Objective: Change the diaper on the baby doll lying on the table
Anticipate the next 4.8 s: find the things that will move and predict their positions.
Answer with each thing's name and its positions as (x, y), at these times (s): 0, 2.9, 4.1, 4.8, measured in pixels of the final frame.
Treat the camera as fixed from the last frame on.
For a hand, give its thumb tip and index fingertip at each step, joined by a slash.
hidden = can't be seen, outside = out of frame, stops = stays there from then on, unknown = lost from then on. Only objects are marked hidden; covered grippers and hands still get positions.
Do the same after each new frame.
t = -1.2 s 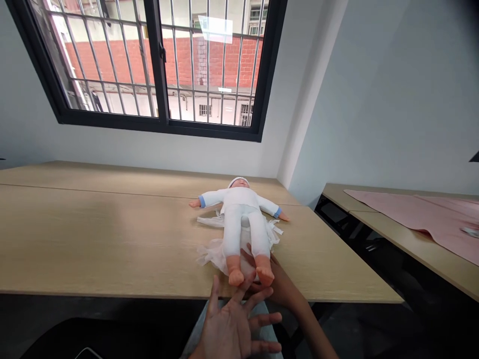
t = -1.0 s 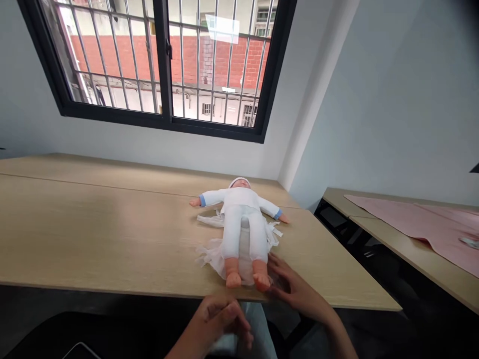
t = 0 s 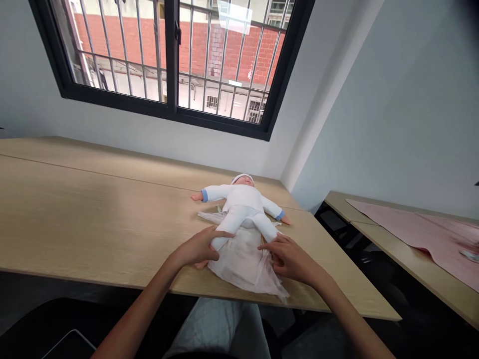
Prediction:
white diaper: (244, 249) (249, 211) (257, 210) (244, 206)
left hand: (213, 255)/(233, 237) (224, 194)/(228, 202) (258, 208)/(257, 204) (263, 219)/(263, 222)
right hand: (278, 262)/(258, 250) (268, 204)/(264, 205) (265, 209)/(266, 210) (265, 238)/(266, 234)

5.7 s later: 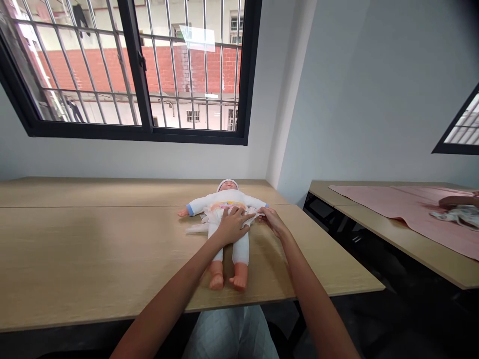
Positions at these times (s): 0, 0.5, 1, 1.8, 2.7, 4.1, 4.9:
white diaper: (225, 214) (224, 214) (223, 214) (225, 215) (234, 219) hidden (229, 218)
left hand: (248, 225)/(255, 217) (258, 221)/(252, 217) (262, 225)/(253, 219) unknown
right hand: (259, 211)/(258, 214) (257, 209)/(256, 213) (259, 210)/(256, 211) (241, 204)/(241, 205) (263, 197)/(255, 204) (264, 205)/(257, 212) (263, 206)/(256, 213)

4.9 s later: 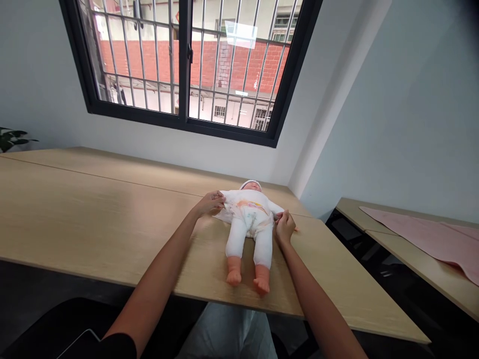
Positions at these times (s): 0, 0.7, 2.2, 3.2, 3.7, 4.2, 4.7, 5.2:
left hand: (227, 200)/(224, 200) (238, 199)/(234, 201) (213, 197)/(215, 194) (209, 195)/(210, 194) (214, 198)/(211, 190) (210, 196)/(210, 196) stops
right hand: (288, 211)/(278, 217) (284, 207)/(274, 211) (296, 219)/(295, 217) (298, 216)/(295, 216) (297, 216)/(298, 216) (294, 211)/(296, 213) (293, 214)/(294, 216) (294, 215)/(295, 219)

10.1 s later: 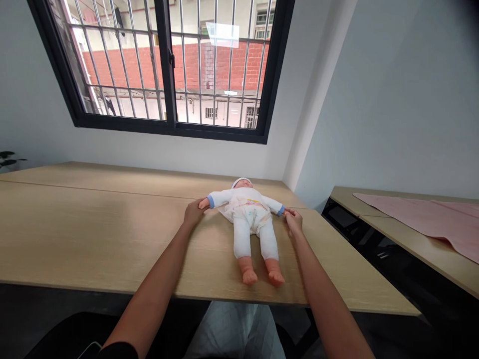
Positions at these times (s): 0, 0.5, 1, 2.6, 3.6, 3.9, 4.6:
left hand: (209, 208)/(208, 204) (210, 205)/(207, 210) (206, 197)/(208, 211) (209, 196)/(212, 202) (221, 200)/(221, 198) (221, 204)/(219, 204) (213, 198)/(213, 196)

